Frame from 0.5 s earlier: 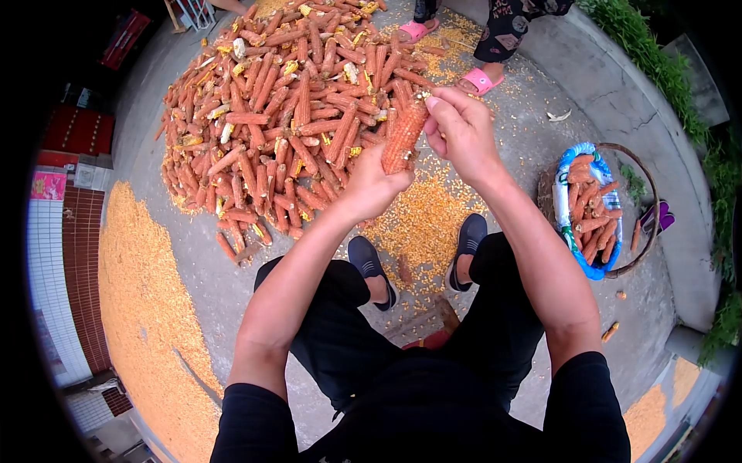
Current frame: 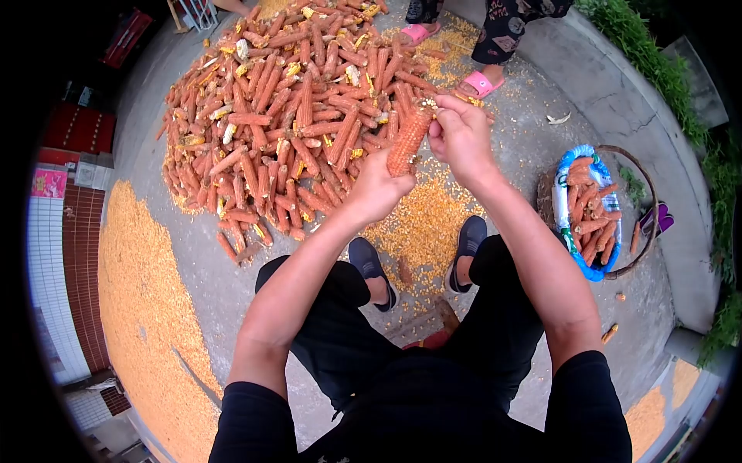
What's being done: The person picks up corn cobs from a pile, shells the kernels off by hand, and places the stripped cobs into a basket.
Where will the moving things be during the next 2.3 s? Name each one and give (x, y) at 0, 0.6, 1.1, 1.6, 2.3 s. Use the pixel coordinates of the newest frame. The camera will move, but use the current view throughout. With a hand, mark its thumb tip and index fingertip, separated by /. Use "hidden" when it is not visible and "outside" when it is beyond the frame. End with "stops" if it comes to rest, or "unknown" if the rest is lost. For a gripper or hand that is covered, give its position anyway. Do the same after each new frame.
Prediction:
reddish corn cobs: (408, 142) (395, 168) (398, 167) (394, 170) (348, 146)
left hand: (411, 180)/(410, 170) (409, 188)/(432, 179) (411, 181)/(430, 181) (398, 174)/(426, 179) (333, 113)/(361, 112)
right hand: (436, 108)/(426, 111) (429, 114)/(416, 115) (423, 109)/(426, 122) (423, 115)/(426, 122) (393, 143)/(392, 148)

